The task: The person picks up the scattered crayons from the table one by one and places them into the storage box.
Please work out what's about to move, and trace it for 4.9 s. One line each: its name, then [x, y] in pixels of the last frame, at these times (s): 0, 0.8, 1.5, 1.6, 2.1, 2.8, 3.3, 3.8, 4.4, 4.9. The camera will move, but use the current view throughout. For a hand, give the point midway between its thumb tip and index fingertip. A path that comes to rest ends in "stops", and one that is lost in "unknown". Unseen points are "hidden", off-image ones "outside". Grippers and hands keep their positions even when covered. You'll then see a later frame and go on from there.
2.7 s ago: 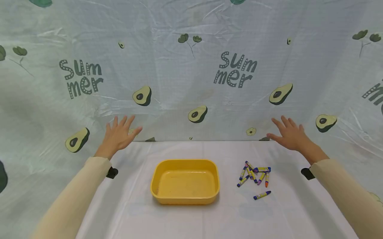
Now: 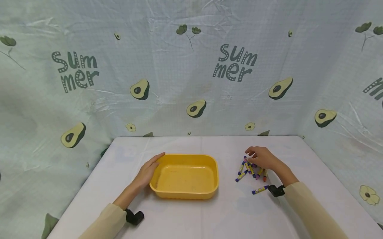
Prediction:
yellow-wrapped crayon with maroon tip: [250, 162] [249, 161] [248, 157] [247, 155] [235, 152] [219, 153] [207, 154] [184, 162] [177, 175] [178, 178]
right hand: [243, 157] [243, 159] [241, 154] [239, 153] [226, 150] [211, 151] [198, 153] [176, 161] [170, 174] [170, 177]

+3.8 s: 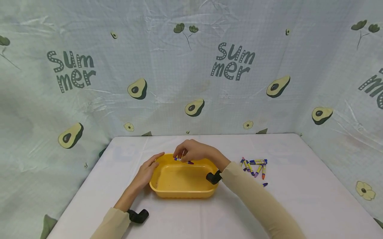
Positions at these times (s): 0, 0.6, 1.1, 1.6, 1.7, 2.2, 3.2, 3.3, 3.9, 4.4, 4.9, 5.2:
yellow-wrapped crayon with maroon tip: [183, 161] [177, 174] [177, 177] [177, 179] [174, 183] stops
yellow-wrapped crayon with dark purple tip: [264, 185] [264, 185] [264, 185] [264, 185] [264, 185] [264, 185] [264, 185] [264, 185] [264, 185] [255, 190] [244, 176] [234, 168]
right hand: [175, 160] [169, 173] [169, 176] [169, 176] [169, 176] [175, 167] [234, 160] [239, 164] [251, 186] [252, 188] [243, 176] [230, 168]

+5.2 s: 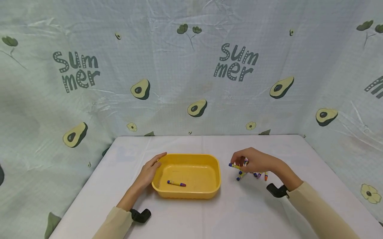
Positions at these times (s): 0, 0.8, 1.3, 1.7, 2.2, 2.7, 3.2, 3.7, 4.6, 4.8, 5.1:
yellow-wrapped crayon with dark purple tip: [238, 167] [195, 158] [179, 167] [178, 171] [181, 174] [180, 178] stops
right hand: [233, 168] [188, 159] [173, 166] [172, 171] [175, 174] [175, 175] [182, 165] [214, 152] [251, 159] [254, 162] [255, 164]

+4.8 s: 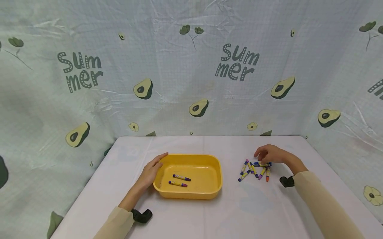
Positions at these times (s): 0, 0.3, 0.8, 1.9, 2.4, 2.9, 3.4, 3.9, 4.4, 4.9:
yellow-wrapped crayon with blue tip: [262, 163] [262, 163] [262, 162] [242, 148] [223, 146] [204, 151] [190, 159] [187, 167] [187, 172] [186, 174]
right hand: [255, 161] [256, 163] [257, 163] [236, 148] [217, 147] [198, 151] [184, 160] [180, 167] [179, 172] [180, 172]

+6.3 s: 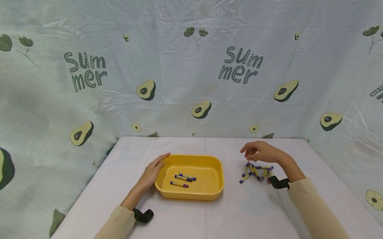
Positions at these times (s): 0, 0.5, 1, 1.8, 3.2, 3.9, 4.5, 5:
yellow-wrapped crayon with gray-blue tip: [264, 167] [264, 167] [264, 167] [263, 165] [240, 162] [200, 158] [189, 165] [190, 173]
right hand: [241, 156] [253, 161] [256, 165] [257, 165] [233, 161] [193, 159] [181, 165] [182, 172]

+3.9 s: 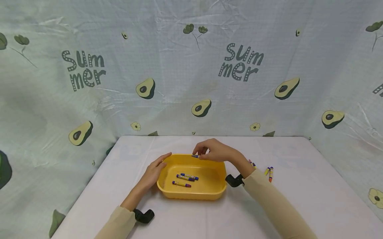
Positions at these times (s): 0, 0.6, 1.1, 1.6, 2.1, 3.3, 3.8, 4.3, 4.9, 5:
yellow-wrapped crayon with gray-blue tip: [200, 157] [190, 164] [191, 172] stops
right hand: [194, 157] [182, 164] [183, 171] [182, 172] [184, 169] [253, 158] [264, 164] [267, 170] stops

